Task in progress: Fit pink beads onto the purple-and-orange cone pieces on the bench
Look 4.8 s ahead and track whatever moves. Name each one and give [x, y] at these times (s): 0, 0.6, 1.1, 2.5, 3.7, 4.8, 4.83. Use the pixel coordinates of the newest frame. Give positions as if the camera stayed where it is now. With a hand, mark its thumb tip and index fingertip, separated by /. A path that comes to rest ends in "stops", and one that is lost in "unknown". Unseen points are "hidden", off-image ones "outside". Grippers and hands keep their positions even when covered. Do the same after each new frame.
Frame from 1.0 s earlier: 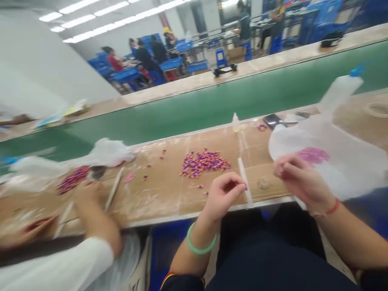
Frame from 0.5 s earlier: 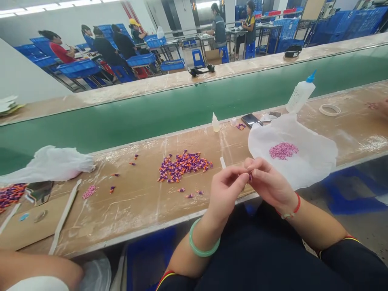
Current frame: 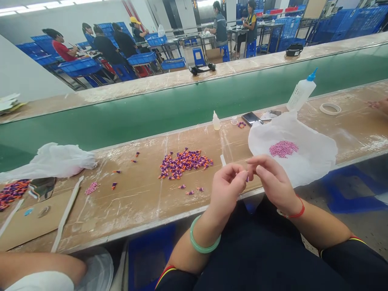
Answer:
purple-and-orange cone piece: [247, 177] [247, 182] [246, 185] [237, 188] [241, 193] [239, 187] [239, 187]
left hand: [247, 171]/[245, 180] [255, 186]/[245, 190] [248, 179]/[245, 184] [239, 194]/[234, 189] [245, 199]/[240, 197] [240, 191]/[236, 185] [240, 191]/[236, 185]
right hand: [254, 168]/[248, 165] [255, 186]/[259, 193] [255, 177]/[261, 186] [246, 188]/[253, 194] [251, 197]/[255, 201] [245, 188]/[250, 194] [245, 188]/[250, 194]

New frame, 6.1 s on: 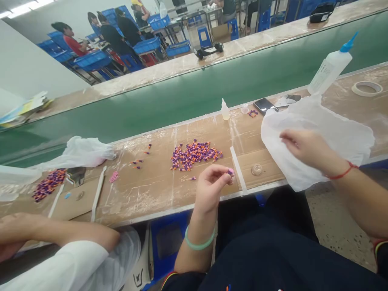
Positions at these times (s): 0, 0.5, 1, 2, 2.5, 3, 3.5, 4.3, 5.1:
purple-and-orange cone piece: [230, 172] [203, 181] [190, 188] stops
purple-and-orange cone piece: hidden hidden hidden hidden [242, 172] [270, 183] [269, 183] [264, 183] hidden
small pink bead: hidden hidden hidden hidden [286, 169] [273, 181] hidden hidden hidden
left hand: [232, 174]/[228, 172] [203, 183]/[200, 183] [178, 171]/[182, 169] unknown
right hand: [285, 140]/[280, 142] [291, 140]/[294, 143] [297, 137]/[296, 137] [304, 138]/[302, 140] [284, 166]/[289, 161] [273, 183]/[278, 181] [274, 179]/[281, 186] [269, 183]/[269, 188] [272, 186]/[269, 191]

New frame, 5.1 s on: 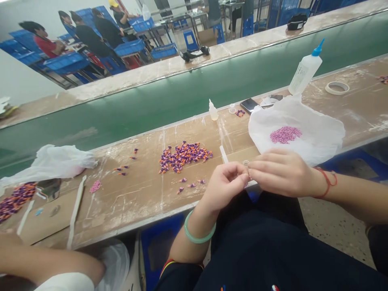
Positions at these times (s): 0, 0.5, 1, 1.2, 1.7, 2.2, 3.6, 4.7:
purple-and-orange cone piece: hidden hidden hidden hidden [229, 178] [236, 180] [236, 177] [181, 191]
small pink bead: hidden hidden hidden hidden [238, 168] [232, 178] [233, 175] hidden
left hand: [253, 176]/[244, 184] [247, 180]/[245, 188] [225, 174]/[223, 177] [226, 179]/[222, 182] [226, 181]/[224, 179] [232, 184]/[229, 181] [235, 180]/[230, 180] [176, 175]/[176, 176]
right hand: [256, 178]/[254, 183] [254, 179]/[258, 185] [250, 164]/[256, 168] [245, 164]/[253, 166] [241, 166]/[247, 170] [240, 176]/[242, 183] [237, 177]/[242, 186] [280, 147]/[279, 148]

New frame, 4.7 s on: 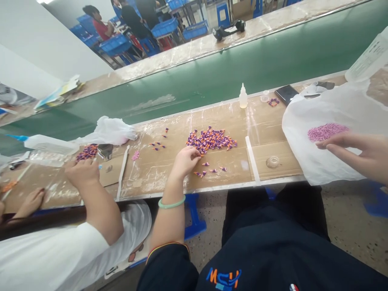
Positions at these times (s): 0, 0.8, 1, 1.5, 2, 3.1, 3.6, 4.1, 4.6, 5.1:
purple-and-orange cone piece: hidden [191, 160] [204, 163] [257, 183] [262, 181] [314, 172] [313, 175] [305, 160] [276, 163] [258, 165]
small pink bead: hidden hidden hidden hidden hidden [323, 156] [316, 158] [309, 159] hidden hidden
left hand: [200, 157]/[200, 159] [193, 158]/[191, 157] [208, 163]/[205, 163] [257, 184]/[253, 183] [262, 178]/[257, 180] [314, 167]/[307, 170] [317, 168]/[305, 170] [301, 163]/[301, 168] [293, 169]/[304, 172] [259, 167]/[257, 167]
right hand: [326, 147]/[322, 148] [331, 139]/[331, 140] [319, 140]/[321, 139] [317, 137]/[316, 140] [334, 127]/[335, 129] [335, 160]/[334, 161] [312, 166]/[311, 174] [312, 161]/[306, 161] [300, 169]/[304, 177] [284, 163]/[287, 169]

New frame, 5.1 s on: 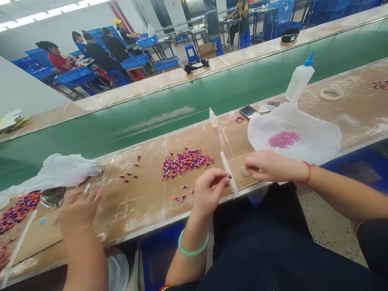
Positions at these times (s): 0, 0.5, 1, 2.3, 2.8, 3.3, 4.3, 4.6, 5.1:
purple-and-orange cone piece: [229, 177] [232, 188] [232, 181] [243, 184] [240, 183] hidden hidden hidden hidden
purple-and-orange cone piece: hidden hidden hidden hidden hidden hidden [162, 177] [185, 183] [204, 188]
left hand: [230, 179]/[229, 179] [236, 190]/[233, 190] [233, 185]/[230, 183] [245, 189]/[241, 187] [243, 188]/[238, 187] [213, 189]/[212, 190] [162, 178]/[162, 178] [184, 182]/[179, 182] [204, 190]/[200, 190]
right hand: [251, 170]/[254, 175] [246, 171]/[252, 171] [241, 172]/[247, 177] [249, 185]/[246, 189] [247, 184]/[245, 190] [253, 173]/[248, 170] [279, 143]/[277, 145] [277, 145]/[276, 148] [272, 146]/[273, 149]

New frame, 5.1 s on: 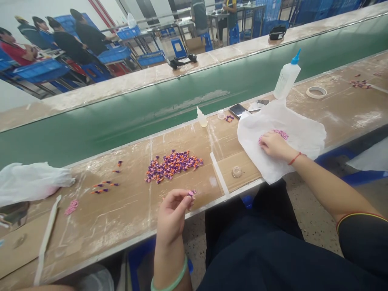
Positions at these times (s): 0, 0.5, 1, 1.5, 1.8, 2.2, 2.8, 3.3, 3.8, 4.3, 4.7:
purple-and-orange cone piece: [192, 194] [198, 197] [235, 189] [254, 187] [246, 185] [234, 183] [220, 180] [221, 193] [218, 189] [219, 189] [222, 193]
small pink bead: hidden hidden [264, 169] [256, 185] hidden hidden hidden hidden hidden [221, 187] [224, 191]
left hand: [192, 196]/[188, 196] [198, 199]/[195, 197] [234, 188]/[233, 192] [250, 186]/[253, 193] [249, 189]/[252, 198] [238, 186]/[238, 196] [221, 180]/[222, 181] [223, 193]/[222, 192] [220, 191]/[220, 191] [221, 194]/[217, 190] [224, 199]/[220, 193]
right hand: [262, 145]/[263, 148] [266, 139]/[272, 138] [263, 165]/[273, 159] [257, 182]/[265, 187] [255, 185]/[262, 192] [248, 186]/[249, 192] [239, 173]/[245, 178] [239, 169]/[244, 171] [238, 170]/[243, 173] [224, 186]/[232, 189] [228, 191]/[236, 195]

